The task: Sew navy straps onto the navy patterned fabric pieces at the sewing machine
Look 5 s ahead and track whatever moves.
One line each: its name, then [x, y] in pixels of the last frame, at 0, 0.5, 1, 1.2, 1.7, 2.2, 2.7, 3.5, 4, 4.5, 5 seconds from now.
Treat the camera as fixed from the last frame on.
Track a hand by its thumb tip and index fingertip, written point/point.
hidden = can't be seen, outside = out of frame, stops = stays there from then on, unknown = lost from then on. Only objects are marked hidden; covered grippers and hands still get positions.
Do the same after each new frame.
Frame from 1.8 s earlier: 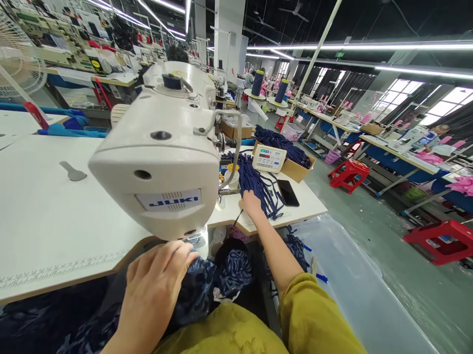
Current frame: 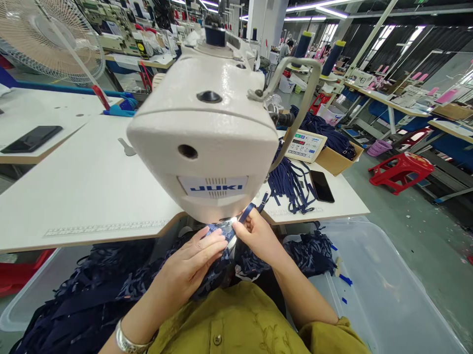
navy strap: [247, 211] [247, 213] [249, 213] [250, 212] [263, 200] hidden hidden hidden hidden hidden hidden
navy patterned fabric piece: [220, 267] [222, 267] [223, 266] [224, 266] [234, 261] stops
left hand: [214, 256]/[229, 244] [212, 254]/[232, 247] [216, 253]/[229, 241] [216, 254]/[233, 242] [218, 252]/[232, 242] [217, 247]/[232, 234] [216, 246]/[232, 234] [226, 247]/[229, 232] [228, 247]/[233, 232] [230, 244]/[233, 228] [229, 244]/[232, 228]
right hand: [233, 225]/[233, 218] [234, 224]/[235, 218] [235, 223]/[236, 218] [235, 223]/[236, 218] [234, 215]/[236, 208] [227, 207]/[225, 204] [229, 206]/[226, 208] [229, 207]/[221, 206] [230, 209]/[224, 207] [229, 208]/[224, 212] [226, 207]/[217, 195]

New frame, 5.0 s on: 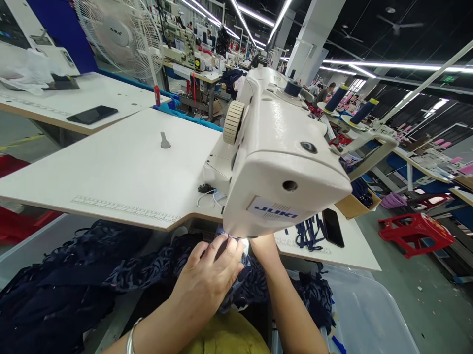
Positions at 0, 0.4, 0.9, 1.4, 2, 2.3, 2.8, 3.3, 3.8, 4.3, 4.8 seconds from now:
navy patterned fabric piece: [245, 281] [244, 285] [241, 292] [229, 283] [241, 281] [243, 280] [248, 279] [253, 278] [229, 259] [235, 258] [235, 257]
left hand: [240, 261]/[246, 245] [239, 261]/[243, 246] [233, 266]/[250, 247] [222, 258]/[219, 249] [237, 265]/[246, 249] [238, 264]/[245, 248] [235, 260]/[242, 250] [248, 268]/[246, 246] [209, 263]/[220, 243] [219, 271]/[241, 256] [219, 266]/[238, 253]
right hand: [244, 222]/[237, 207] [254, 233]/[250, 236] [249, 264]/[244, 269] [239, 248]/[236, 245] [250, 238]/[251, 239] [250, 237]/[251, 238] [258, 243]/[255, 246] [276, 257]/[280, 270] [269, 248]/[270, 243] [254, 246]/[247, 237] [250, 237]/[242, 244]

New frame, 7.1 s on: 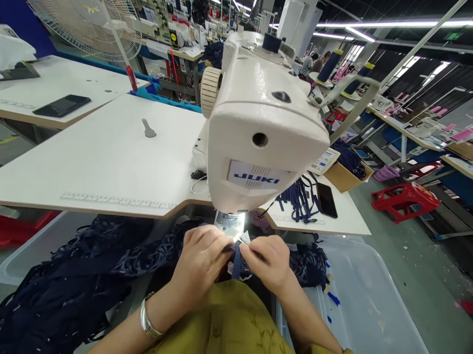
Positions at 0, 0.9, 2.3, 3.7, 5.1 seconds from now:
navy strap: [237, 260] hidden [58, 236] hidden [240, 251]
navy patterned fabric piece: [225, 265] [243, 265] [217, 254] [230, 267] [214, 248]
left hand: [228, 246]/[234, 240] [223, 272]/[215, 282] unknown
right hand: [245, 248]/[239, 254] [260, 270]/[262, 245] [304, 227]/[305, 225] [241, 250]/[231, 233] [244, 255]/[238, 258]

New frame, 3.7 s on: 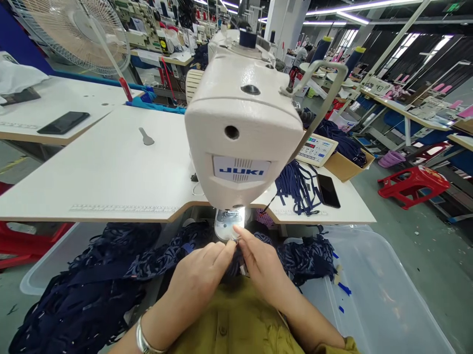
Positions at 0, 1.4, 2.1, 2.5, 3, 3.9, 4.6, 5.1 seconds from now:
navy strap: hidden [243, 247] [250, 243] [260, 249] [257, 241] [247, 211] hidden hidden
navy patterned fabric piece: [233, 262] [217, 245] [209, 248] [204, 248] [204, 244] [237, 241] [243, 243] [244, 244]
left hand: [223, 258]/[234, 244] [241, 254]/[242, 249] [239, 258]/[240, 260] [237, 264]/[244, 258] [240, 263]/[240, 266] [231, 245]/[243, 231] [235, 235]/[240, 220] [236, 234]/[241, 218]
right hand: [242, 245]/[231, 229] [247, 250]/[242, 254] [242, 254]/[241, 253] [246, 258]/[245, 264] [245, 252]/[243, 254] [244, 210]/[246, 214] unknown

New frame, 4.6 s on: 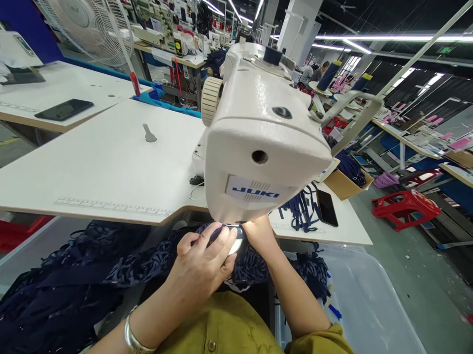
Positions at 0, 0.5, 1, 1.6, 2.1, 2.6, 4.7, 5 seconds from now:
navy patterned fabric piece: [240, 261] [241, 261] [241, 261] [241, 262] [227, 247] [215, 273] [93, 252] [74, 264]
left hand: [233, 250]/[240, 234] [234, 249]/[240, 231] [233, 249]/[238, 231] [234, 249]/[240, 232] [215, 253]/[205, 231] [161, 247]/[155, 235] [74, 302]/[89, 275] [76, 304]/[72, 293]

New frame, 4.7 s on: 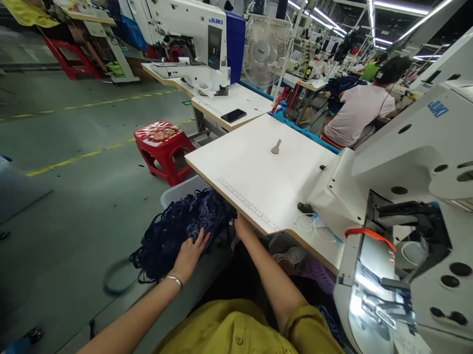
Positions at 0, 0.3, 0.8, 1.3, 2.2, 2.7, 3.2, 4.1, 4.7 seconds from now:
navy patterned fabric piece: [213, 216] [200, 216] [206, 215] stops
navy patterned fabric piece: hidden hidden [324, 335] [323, 347] [341, 340] outside outside outside outside
left hand: [199, 247]/[209, 233] [193, 245]/[193, 235] [204, 240]/[203, 231] [228, 248]/[227, 237] unknown
right hand: [232, 219]/[234, 210] [221, 246]/[222, 231] [246, 255]/[241, 245] [335, 344]/[334, 344] outside/[343, 327] outside [397, 339]/outside [409, 328]/[391, 329] [406, 326]/[390, 332]

